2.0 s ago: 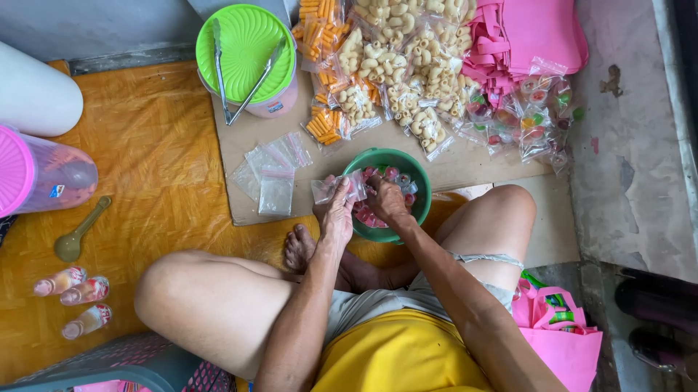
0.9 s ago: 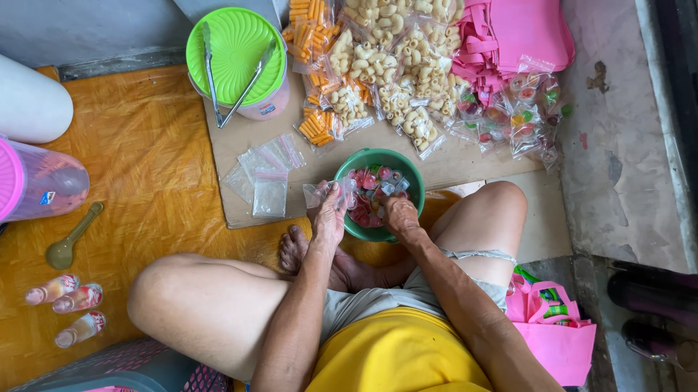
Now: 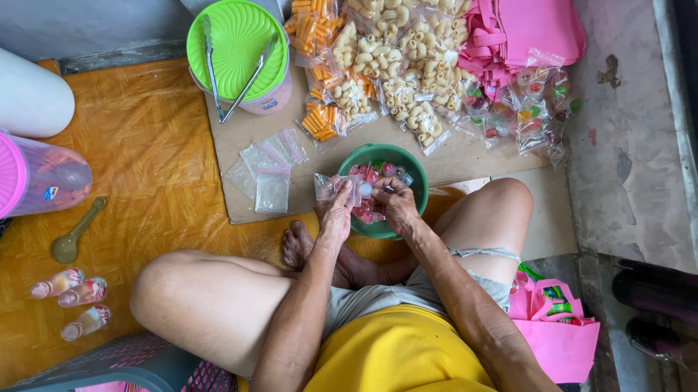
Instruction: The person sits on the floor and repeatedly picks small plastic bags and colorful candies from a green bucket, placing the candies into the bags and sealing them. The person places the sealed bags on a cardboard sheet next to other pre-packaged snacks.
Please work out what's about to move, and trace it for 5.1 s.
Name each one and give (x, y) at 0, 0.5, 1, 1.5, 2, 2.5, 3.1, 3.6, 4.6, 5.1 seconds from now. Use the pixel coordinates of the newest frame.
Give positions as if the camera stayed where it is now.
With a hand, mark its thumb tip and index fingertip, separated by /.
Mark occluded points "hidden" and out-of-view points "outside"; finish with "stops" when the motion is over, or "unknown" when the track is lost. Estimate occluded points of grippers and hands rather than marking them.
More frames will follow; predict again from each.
small clear zip bag: (338, 189) (335, 185) (338, 182) (336, 184) (331, 186) (331, 190) (347, 191) (349, 189) (384, 200) (378, 202)
red jelly cup candy: hidden (340, 182) (344, 180) (332, 180) (326, 181) (325, 187) (343, 186) (342, 185) hidden hidden
whitish jelly cup candy: (365, 188) (352, 190) (350, 191) hidden hidden hidden hidden hidden hidden hidden
orange jelly cup candy: hidden hidden hidden hidden hidden (377, 191) (359, 190) (355, 185) (379, 197) (368, 206)
left hand: (353, 179)/(340, 174) (349, 178)/(339, 176) (336, 181)/(335, 169) (344, 181)/(335, 175) (339, 177)/(335, 176) (348, 180)/(340, 181) (362, 185)/(352, 181) (359, 185)/(353, 184) (372, 187)/(373, 180) (368, 187)/(366, 188)
right hand: (373, 192)/(375, 186) (353, 194)/(353, 186) (361, 195)/(360, 193) (373, 193)/(365, 190) (378, 204)/(377, 200) (375, 193)/(377, 184) (372, 193)/(373, 189) (364, 199)/(362, 198) (396, 187)/(400, 173) (399, 187)/(402, 180)

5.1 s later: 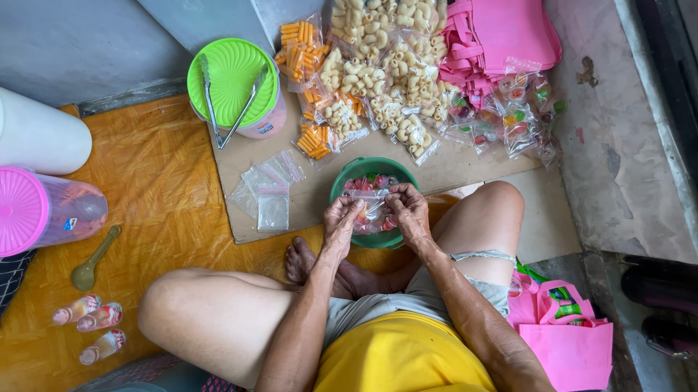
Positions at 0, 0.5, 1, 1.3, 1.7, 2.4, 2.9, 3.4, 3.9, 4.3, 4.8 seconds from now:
small clear zip bag: (371, 212) (372, 216) (370, 217) (371, 218) (373, 219) (372, 220) (371, 219) (367, 222) (364, 214) (491, 138) (537, 110)
left hand: (361, 199)/(359, 201) (362, 201)/(357, 199) (361, 200)/(348, 195) (363, 201)/(351, 197) (368, 205)/(356, 199) (364, 205)/(353, 199) (363, 206)/(348, 197) (354, 204)/(341, 201) (349, 200)/(340, 199) (304, 204)/(293, 205) (287, 207)/(273, 207)
right hand: (389, 196)/(391, 190) (386, 197)/(389, 188) (383, 198)/(389, 188) (380, 201)/(388, 190) (378, 202)/(386, 192) (382, 205)/(391, 196) (382, 203)/(392, 197) (385, 202)/(396, 198) (376, 206)/(377, 207) (479, 156)/(483, 157) (451, 185)/(450, 180)

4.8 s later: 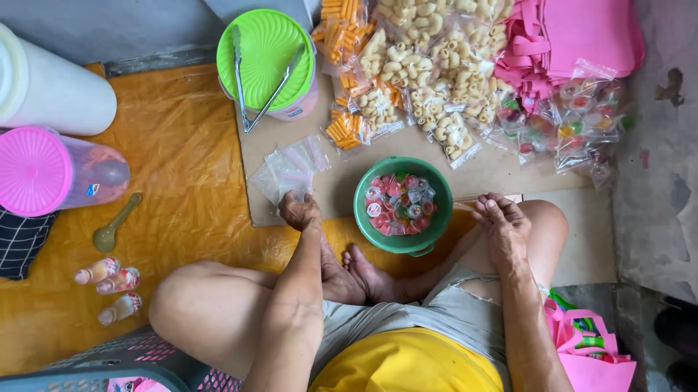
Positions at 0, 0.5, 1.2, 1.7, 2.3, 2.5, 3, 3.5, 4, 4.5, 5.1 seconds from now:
small clear zip bag: (292, 189) (292, 198) (296, 201) (295, 196) (386, 232) (385, 220) (370, 224) (343, 207) (344, 204) (339, 211) (357, 208)
left hand: (308, 194)/(294, 192) (308, 177)/(294, 185) (295, 187)/(297, 192) (294, 179)/(293, 182) (374, 235)/(372, 233) (383, 239)/(383, 244) (369, 212)/(373, 213) (355, 203)/(352, 197) (357, 196)/(351, 197) (344, 197)/(352, 199) (365, 199)/(365, 203)
right hand: (491, 201)/(490, 196) (476, 204)/(479, 198) (473, 207)/(477, 200) (449, 209)/(448, 206) (394, 230)/(395, 233) (390, 236)/(394, 220) (382, 228)/(378, 220) (403, 183)/(402, 182) (398, 202)/(400, 197) (405, 213)/(406, 209) (374, 222)/(387, 211)

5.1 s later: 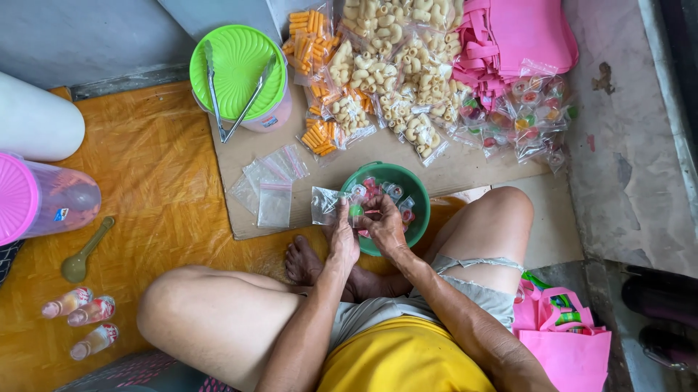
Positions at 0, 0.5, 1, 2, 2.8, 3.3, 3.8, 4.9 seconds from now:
green jelly cup candy: (356, 210) (347, 198) (342, 197) (345, 202) (351, 197) (344, 198) (344, 200) (359, 202)
red jelly cup candy: hidden hidden hidden hidden (365, 211) (345, 213) (344, 214) hidden
left hand: (343, 197)/(344, 203) (348, 195)/(337, 193) (346, 196)/(340, 195) (344, 198)/(338, 197) (351, 198)/(342, 193) (344, 196)/(338, 194) (343, 197)/(337, 197) (361, 201)/(354, 197)
right hand: (354, 218)/(365, 206) (378, 203)/(370, 197) (382, 208)/(382, 206) (393, 211)/(392, 207) (363, 211)/(357, 209) (383, 206)/(381, 203) (388, 217)/(388, 216) (371, 217)/(373, 207)

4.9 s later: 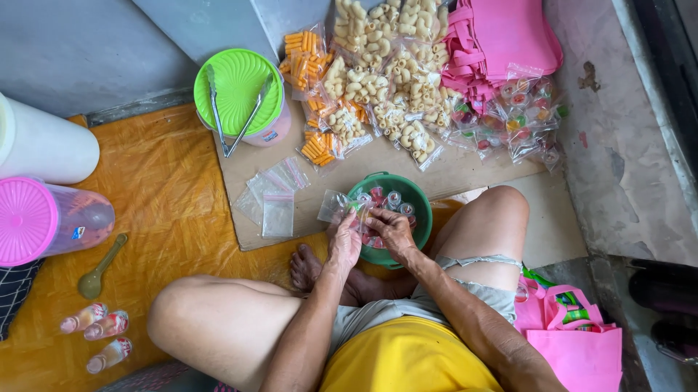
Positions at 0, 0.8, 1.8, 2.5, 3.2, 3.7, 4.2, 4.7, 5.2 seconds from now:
small clear zip bag: (344, 209) (343, 205) (380, 227) (379, 230) (378, 232) (378, 231) (390, 220) (382, 214) (526, 99)
green jelly cup candy: (354, 206) (335, 200) (376, 237) (376, 240) (379, 241) (381, 242) (387, 229) hidden hidden
orange jelly cup candy: (365, 216) (348, 202) (383, 224) hidden hidden (378, 232) (391, 218) (388, 212) hidden
left hand: (356, 205)/(350, 202) (359, 206)/(351, 200) (370, 212)/(370, 211) (374, 214)/(373, 213) (374, 218)/(373, 218) (369, 219)/(369, 218) (351, 205)/(352, 207) (371, 199)/(376, 207) (287, 211)/(276, 210)
right hand: (367, 220)/(368, 211) (365, 211)/(362, 213) (390, 207)/(398, 198) (384, 212)/(392, 201) (382, 213)/(390, 205) (388, 212)/(397, 205) (413, 201)/(420, 200) (389, 218)/(392, 211) (475, 202)/(478, 192)

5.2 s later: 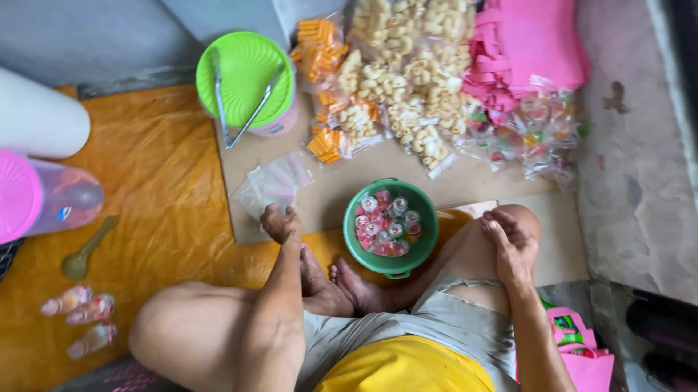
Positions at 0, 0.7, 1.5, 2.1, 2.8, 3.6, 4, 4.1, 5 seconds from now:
small clear zip bag: (277, 200) (276, 214) (277, 210) (377, 228) (377, 243) (377, 240) (384, 230) (384, 220) (346, 226)
left hand: (289, 208)/(278, 206) (289, 192)/(287, 203) (271, 203)/(272, 206) (374, 234)/(372, 225) (369, 245)/(368, 231) (373, 247)/(366, 235) (383, 240)/(375, 235) (379, 238)/(368, 242) (349, 221)/(344, 211)
right hand: (491, 223)/(494, 212) (474, 219)/(480, 211) (467, 216)/(473, 208) (378, 232)/(373, 229) (372, 244)/(371, 243) (374, 239)/(377, 248) (392, 230)/(389, 217) (401, 220)/(401, 207) (395, 236)/(398, 228)

